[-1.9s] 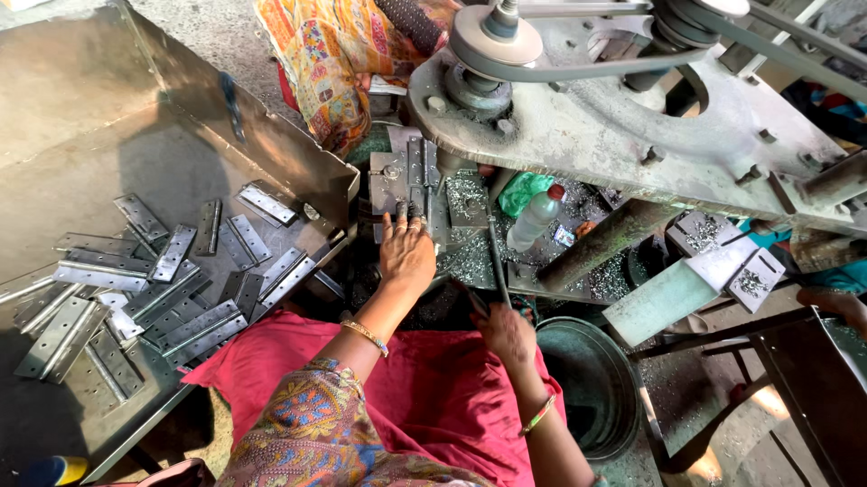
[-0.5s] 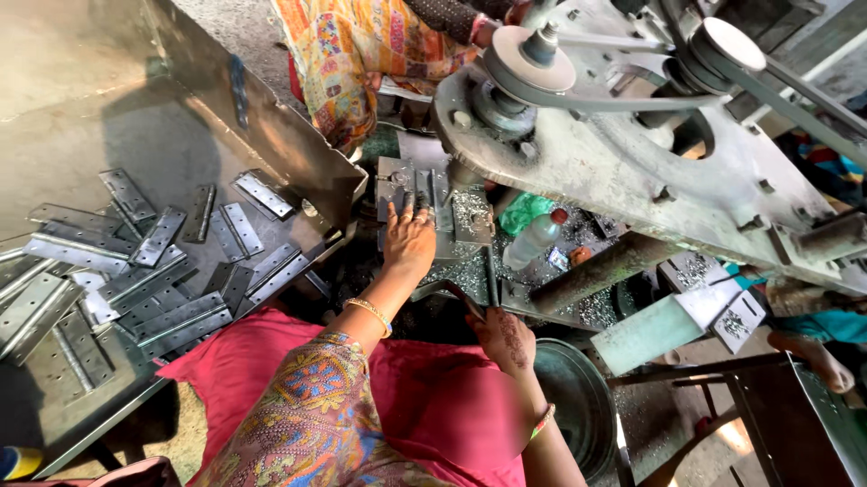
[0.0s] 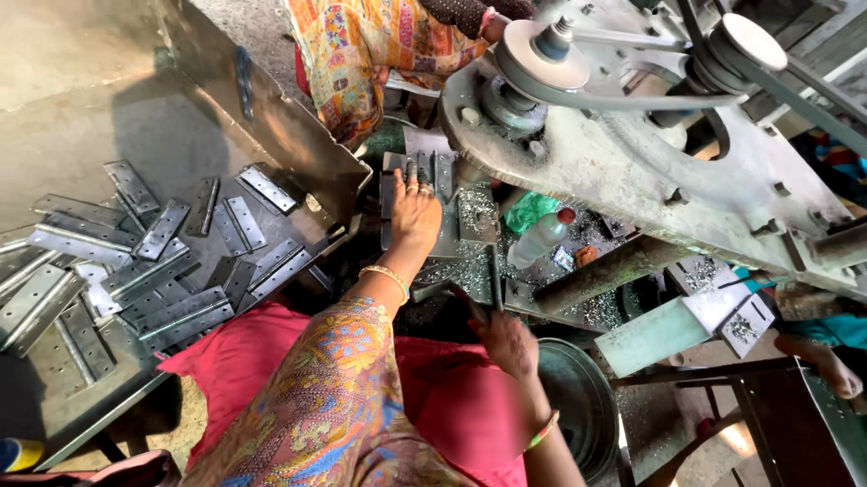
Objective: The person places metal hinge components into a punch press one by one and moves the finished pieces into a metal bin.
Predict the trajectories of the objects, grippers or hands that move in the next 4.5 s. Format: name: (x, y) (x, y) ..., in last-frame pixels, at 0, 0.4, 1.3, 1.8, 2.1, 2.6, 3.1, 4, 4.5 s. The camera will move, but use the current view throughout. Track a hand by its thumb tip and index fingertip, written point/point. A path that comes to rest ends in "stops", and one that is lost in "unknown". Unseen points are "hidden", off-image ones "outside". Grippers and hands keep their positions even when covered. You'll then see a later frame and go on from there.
steel butt hinge: (432, 176) (435, 177) (441, 220) (446, 209) (443, 215) (444, 193) (447, 196) (442, 158) (424, 183)
curved metal press lever: (467, 299) (470, 311) (476, 289) (476, 311) (475, 310) (476, 305) (474, 311) (468, 312) (478, 284)
left hand: (427, 205)/(423, 189) (431, 203)/(427, 191) (452, 250)/(444, 239) (448, 231)/(438, 204) (438, 241)/(432, 219) (441, 219)/(431, 200) (438, 227)/(431, 210) (436, 189)/(430, 173) (371, 276)/(358, 249)
right hand: (475, 329)/(489, 329) (481, 322)/(493, 323) (496, 277)/(504, 288) (476, 328)/(485, 327) (474, 321)/(491, 331) (470, 315)/(487, 323) (472, 326)/(488, 335) (475, 334)/(486, 326) (494, 273)/(511, 277)

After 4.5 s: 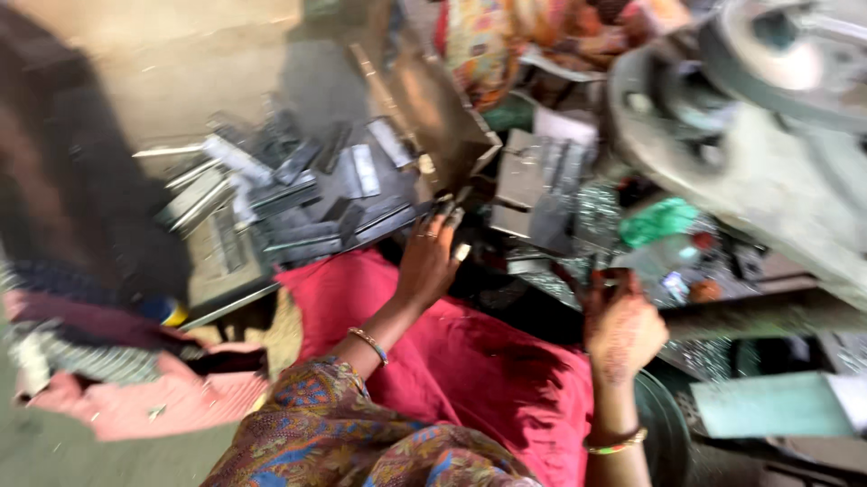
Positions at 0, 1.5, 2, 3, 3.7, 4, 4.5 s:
steel butt hinge: (303, 242) (314, 237) (357, 222) (532, 185) (518, 172) (529, 167) (528, 152)
curved metal press lever: (569, 280) (585, 263) (576, 275) (553, 297) (548, 308) (554, 283) (546, 280)
left hand: (458, 247)/(451, 218) (309, 236)/(314, 226) (365, 224)/(363, 216) (531, 228)/(529, 204) (539, 212)/(534, 192) (539, 209)/(533, 190) (537, 185)/(535, 163)
right hand: (591, 273)/(608, 282) (610, 240)/(622, 245) (605, 259)/(615, 268) (551, 312)/(570, 316) (542, 328)/(560, 331) (558, 312)/(581, 318) (552, 305)/(574, 314)

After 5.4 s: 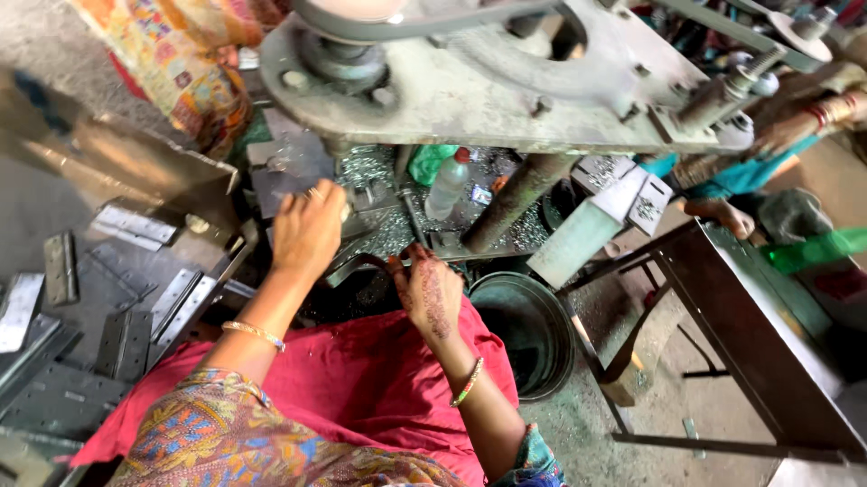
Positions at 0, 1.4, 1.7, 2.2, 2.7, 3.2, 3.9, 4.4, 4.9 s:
steel butt hinge: (325, 198) (333, 187) (330, 189) (329, 191) (333, 183) (335, 160) (328, 172) (329, 162) hidden
curved metal press lever: (379, 264) (395, 258) (403, 271) (404, 284) (411, 289) (410, 272) (396, 268) (406, 273) (378, 279)
left hand: (334, 210)/(337, 197) (356, 217)/(328, 189) (344, 226)/(324, 197) (329, 239)/(320, 216) (339, 211)/(328, 192) (340, 198)/(331, 182) (332, 204)/(327, 189) (342, 203)/(336, 193) (266, 265)/(248, 244)
right hand: (389, 259)/(406, 257) (406, 274)/(420, 271) (409, 287)/(424, 285) (410, 303)/(423, 303) (418, 308)/(431, 303) (411, 292)/(430, 296) (404, 290)/(424, 292) (410, 284)/(425, 279) (389, 261)/(410, 257)

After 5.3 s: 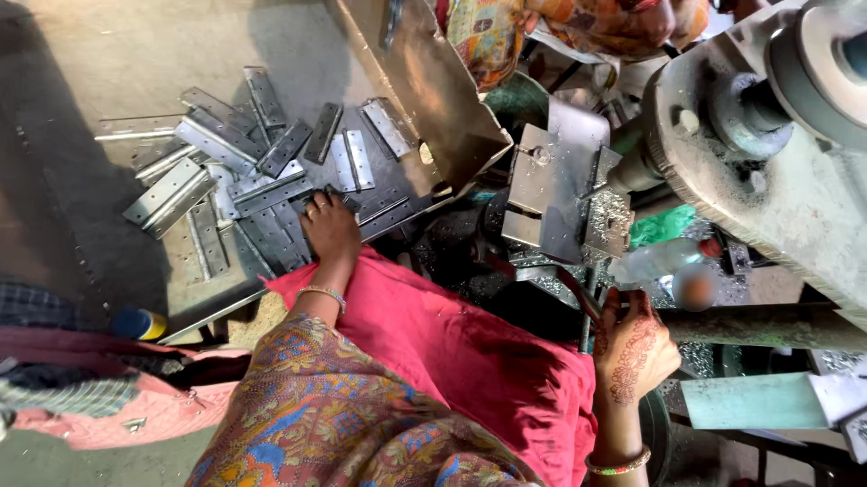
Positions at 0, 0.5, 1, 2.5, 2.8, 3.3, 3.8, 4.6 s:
steel butt hinge: (329, 207) (352, 202) (319, 211) (561, 213) (561, 209) (569, 184) (570, 191) (569, 179)
curved metal press lever: (577, 289) (570, 295) (572, 295) (562, 301) (553, 320) (569, 307) (557, 322) (557, 315)
left hand: (349, 213)/(330, 194) (361, 219)/(363, 195) (332, 223)/(329, 218) (550, 241)/(547, 215) (551, 239)/(546, 211) (562, 219)/(556, 196) (555, 224)/(550, 205) (553, 201)/(553, 180)
right hand: (611, 290)/(626, 303) (605, 298)/(618, 311) (603, 301)/(617, 313) (563, 325)/(578, 332) (552, 349)/(566, 348) (567, 327)/(582, 334) (556, 342)/(571, 340) (555, 343)/(568, 354)

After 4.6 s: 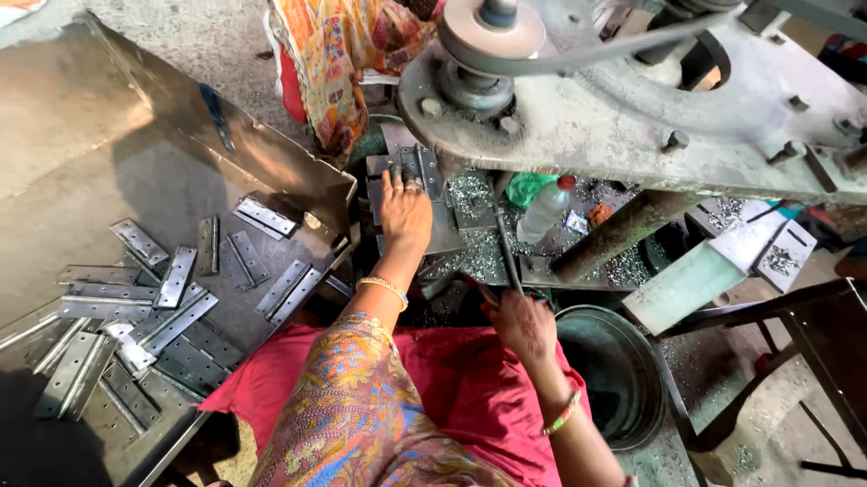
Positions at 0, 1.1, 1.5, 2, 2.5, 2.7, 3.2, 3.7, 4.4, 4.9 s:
steel butt hinge: (419, 172) (425, 209) (421, 210) (424, 198) (426, 192) (419, 183) (412, 165) (407, 150) hidden hidden
steel butt hinge: (289, 289) (289, 289) (289, 289) (289, 289) (289, 289) (289, 289) (289, 289) (289, 289) (289, 289) (299, 272)
curved metal press lever: (480, 288) (466, 284) (470, 265) (476, 271) (474, 267) (478, 294) (475, 288) (473, 292) (467, 267) (463, 264)
left hand: (420, 195)/(413, 178) (445, 222)/(437, 220) (436, 236)/(426, 212) (433, 216)/(419, 190) (434, 218)/(421, 195) (440, 218)/(420, 193) (424, 196)/(415, 179) (418, 182)/(408, 167) (324, 264)/(305, 255) (302, 290)/(278, 266)
right hand: (488, 313)/(506, 316) (481, 264)/(491, 259) (484, 254)/(497, 255) (487, 287)/(504, 288) (483, 290)/(505, 294) (486, 316)/(499, 310) (482, 312)/(496, 305) (485, 316)/(502, 310) (484, 254)/(506, 255) (486, 259)/(504, 262)

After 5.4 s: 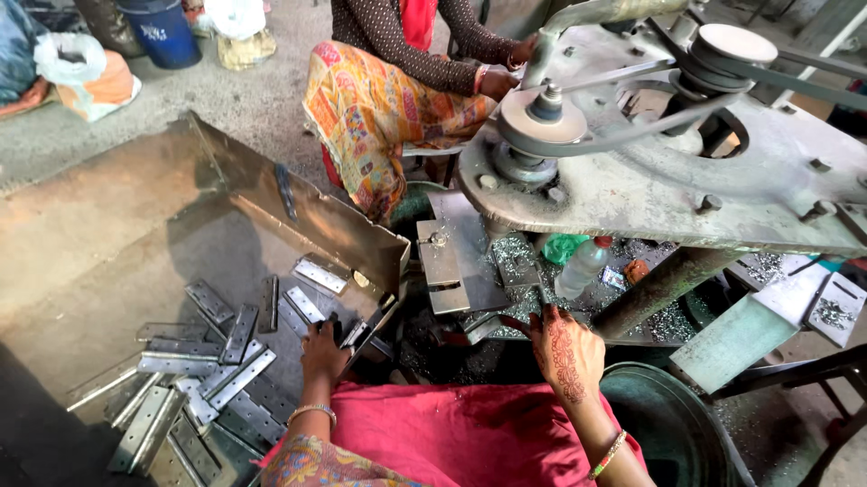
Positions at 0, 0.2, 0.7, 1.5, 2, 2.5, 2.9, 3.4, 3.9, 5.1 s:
steel butt hinge: (352, 334) (349, 333) (420, 306) (480, 259) (474, 246) (471, 234) (474, 241) (465, 233) (469, 222) (481, 279)
curved metal press lever: (515, 323) (514, 322) (521, 320) (532, 357) (511, 318) (511, 327) (523, 341) (518, 336) (522, 343) (519, 332)
left hand: (349, 351)/(332, 326) (341, 349)/(329, 331) (416, 307)/(408, 284) (483, 281)/(469, 259) (477, 274)/(465, 257) (474, 263)/(462, 249) (475, 275)/(468, 262) (468, 260)/(462, 248) (472, 254)/(461, 237) (500, 310)/(471, 279)
right hand: (533, 319)/(548, 321) (530, 319)/(545, 320) (535, 320)/(550, 321) (539, 381)/(553, 373) (524, 344)/(544, 347) (526, 354)/(545, 357) (528, 359)/(547, 364) (530, 361)/(553, 366) (529, 358)/(546, 359) (525, 334)/(544, 341)

